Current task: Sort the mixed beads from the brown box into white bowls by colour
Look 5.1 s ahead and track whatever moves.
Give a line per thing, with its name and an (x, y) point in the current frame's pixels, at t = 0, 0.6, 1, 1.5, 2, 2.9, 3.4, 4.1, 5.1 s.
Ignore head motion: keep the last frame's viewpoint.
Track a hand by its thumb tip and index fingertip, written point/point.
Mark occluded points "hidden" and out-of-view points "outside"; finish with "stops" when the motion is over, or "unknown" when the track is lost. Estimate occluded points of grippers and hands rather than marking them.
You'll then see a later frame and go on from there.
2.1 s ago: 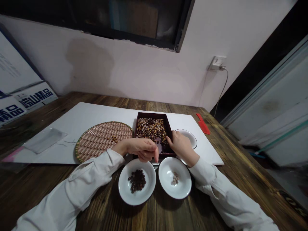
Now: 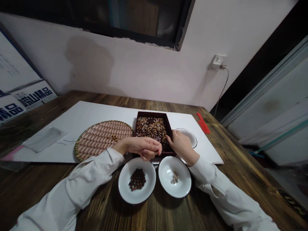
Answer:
small bunch of dark beads: (157, 151) (157, 152) (156, 152) (155, 150) (153, 149) (149, 153) (149, 153) (148, 154) (137, 179)
left hand: (160, 148)/(158, 154) (160, 150)/(159, 156) (160, 151)/(158, 156) (159, 150)/(154, 155) (155, 156)/(153, 155) (153, 158)/(154, 163) (153, 160)/(155, 164) (150, 161)/(153, 165) (160, 153)/(164, 154)

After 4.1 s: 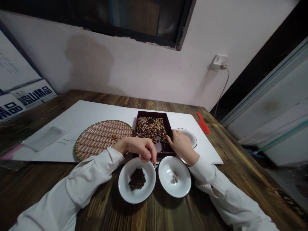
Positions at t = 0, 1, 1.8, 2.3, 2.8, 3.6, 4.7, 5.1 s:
small bunch of dark beads: (148, 154) (137, 179) stops
left hand: (151, 160)/(153, 164) (160, 152)/(164, 154) (160, 151)/(165, 150) (157, 153)/(164, 152) stops

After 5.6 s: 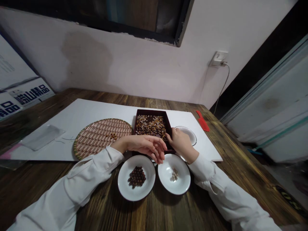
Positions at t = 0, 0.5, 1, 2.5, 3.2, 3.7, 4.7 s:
left hand: (157, 152)/(165, 151) (158, 152)/(165, 150) (160, 148)/(165, 150) (160, 149)/(172, 151) (160, 150)/(171, 150) (160, 147)/(170, 147) (155, 140)/(157, 132)

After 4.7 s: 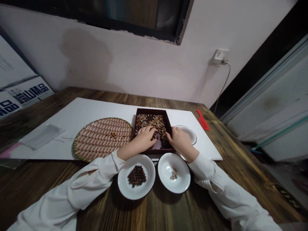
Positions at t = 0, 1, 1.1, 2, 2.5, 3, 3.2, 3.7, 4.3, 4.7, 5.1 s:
left hand: (155, 139)/(157, 131) (161, 140)/(154, 146) (162, 142)/(155, 148) (162, 145)/(161, 152) (161, 150)/(160, 152) (163, 147)/(160, 151) (163, 147)/(160, 151) (161, 150)/(161, 151) (164, 143)/(162, 147) (164, 140)/(161, 143) (164, 136)/(161, 141)

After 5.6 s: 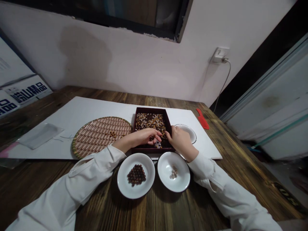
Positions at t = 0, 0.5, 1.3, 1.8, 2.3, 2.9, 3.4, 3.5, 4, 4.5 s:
small handful of mixed beads: (153, 139) (153, 139) (149, 128) (145, 124) (141, 122) (135, 123) (133, 123) stops
left hand: (159, 135)/(162, 135) (159, 136)/(162, 135) (154, 120)/(155, 125) (147, 116)/(150, 121) (141, 113)/(145, 117) (135, 115)/(136, 118) (134, 115)/(132, 119) (133, 114)/(133, 118) (134, 116)/(132, 119) (135, 117)/(133, 118)

